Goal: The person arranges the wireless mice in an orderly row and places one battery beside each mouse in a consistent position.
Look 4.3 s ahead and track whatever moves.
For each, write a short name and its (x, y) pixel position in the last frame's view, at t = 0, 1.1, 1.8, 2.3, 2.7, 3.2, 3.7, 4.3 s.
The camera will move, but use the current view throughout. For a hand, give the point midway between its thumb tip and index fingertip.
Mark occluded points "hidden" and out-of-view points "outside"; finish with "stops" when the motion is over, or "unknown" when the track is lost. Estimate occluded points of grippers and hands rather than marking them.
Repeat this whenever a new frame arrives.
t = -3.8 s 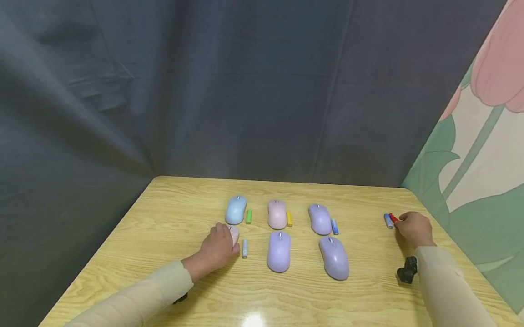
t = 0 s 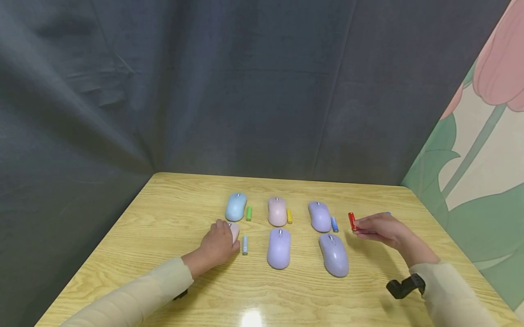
red battery: (353, 222) (317, 236) (299, 245) (297, 249) stops
right hand: (359, 227) (325, 240) (308, 251) (305, 256) (302, 259) stops

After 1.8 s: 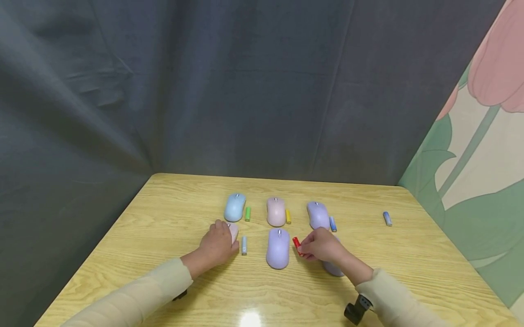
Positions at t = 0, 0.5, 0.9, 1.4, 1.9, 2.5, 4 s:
right hand: (307, 251) (304, 256) (301, 259) (300, 259) (299, 259) (300, 257) (369, 219)

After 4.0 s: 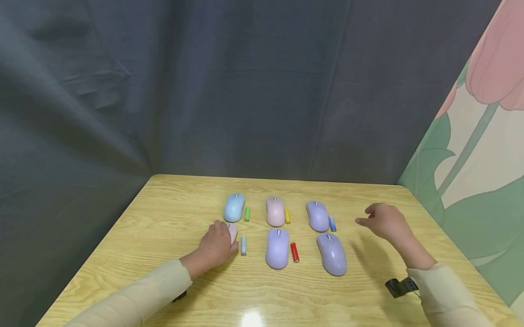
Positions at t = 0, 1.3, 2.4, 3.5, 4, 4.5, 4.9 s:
blue battery: (386, 218) (386, 218) (387, 216) hidden (377, 223) (370, 236) (361, 246)
right hand: (368, 218) (397, 216) (393, 223) unknown

